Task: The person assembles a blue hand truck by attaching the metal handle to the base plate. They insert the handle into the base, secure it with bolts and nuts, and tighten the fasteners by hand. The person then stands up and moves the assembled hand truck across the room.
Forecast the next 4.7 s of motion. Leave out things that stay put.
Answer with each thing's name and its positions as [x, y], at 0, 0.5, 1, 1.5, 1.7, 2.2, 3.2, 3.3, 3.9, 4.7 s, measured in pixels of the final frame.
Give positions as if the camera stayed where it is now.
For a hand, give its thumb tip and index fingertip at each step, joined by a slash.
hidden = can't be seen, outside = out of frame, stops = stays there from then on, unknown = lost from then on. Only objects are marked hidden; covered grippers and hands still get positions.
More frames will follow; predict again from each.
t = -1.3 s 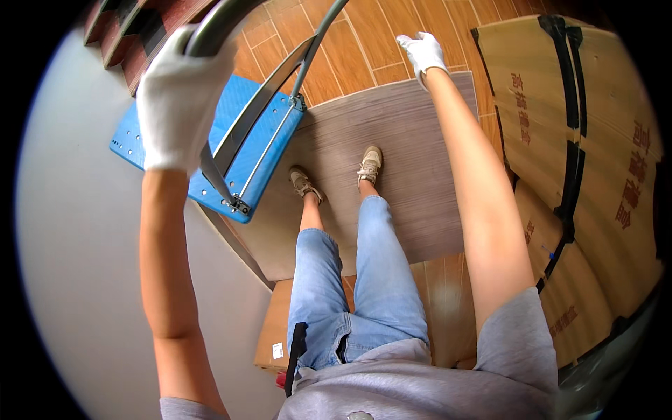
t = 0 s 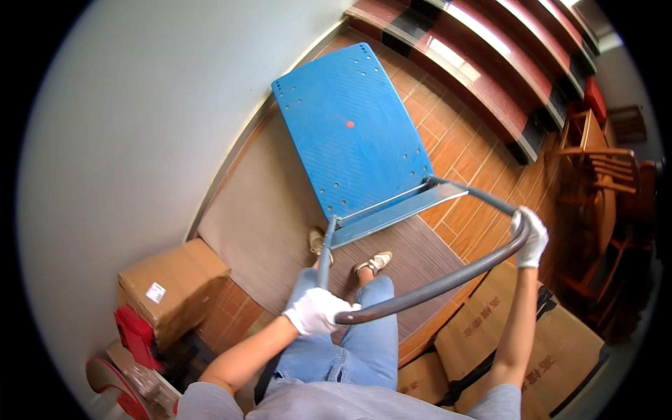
blue hand truck with metal handle: [355, 142] [306, 186] [279, 207] [236, 222] [231, 227] [231, 250] hidden hidden [226, 263] [226, 263]
left hand: [350, 310]/[345, 314] [207, 288]/[198, 284] [251, 329]/[253, 320] [253, 373]/[263, 371] [271, 391]/[282, 388] [286, 397]/[296, 393] outside outside outside/[186, 418] [174, 415]/[175, 414]
right hand: [521, 214]/[522, 210] [390, 312]/[395, 306] [305, 340]/[319, 332] [193, 308]/[201, 300] [180, 309]/[186, 302] [171, 307]/[174, 295] [182, 410]/[183, 408] [182, 407]/[183, 405] [173, 405]/[163, 398] [175, 409]/[172, 405]

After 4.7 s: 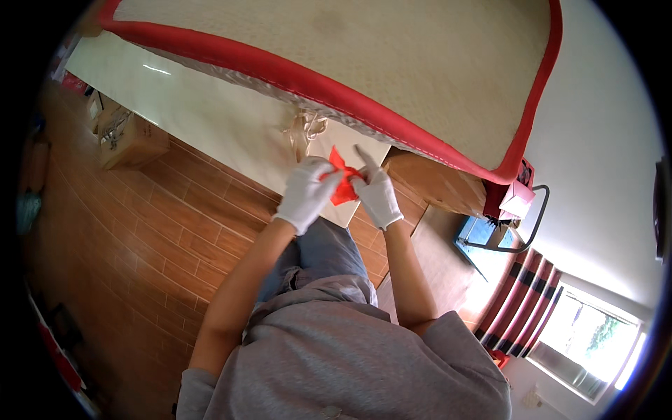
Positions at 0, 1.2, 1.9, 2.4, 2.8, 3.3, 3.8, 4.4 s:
small red plastic bag: [342, 178] [343, 127] stops
white work gloves: hidden hidden hidden [72, 302] [78, 289] [77, 257] [112, 238] [159, 230]
left hand: [336, 173]/[331, 172] [179, 249]/[181, 235] [134, 329]/[122, 322] [81, 331]/[79, 321] [73, 289]/[74, 284] [75, 254]/[78, 247] [107, 237]/[112, 223] [157, 205]/[162, 195]
right hand: [359, 179]/[353, 163] [170, 240]/[173, 243] [112, 323]/[121, 327] [64, 298]/[67, 297] [49, 252]/[54, 254] [76, 254]/[79, 248] [118, 247]/[121, 244] [177, 254]/[167, 238]

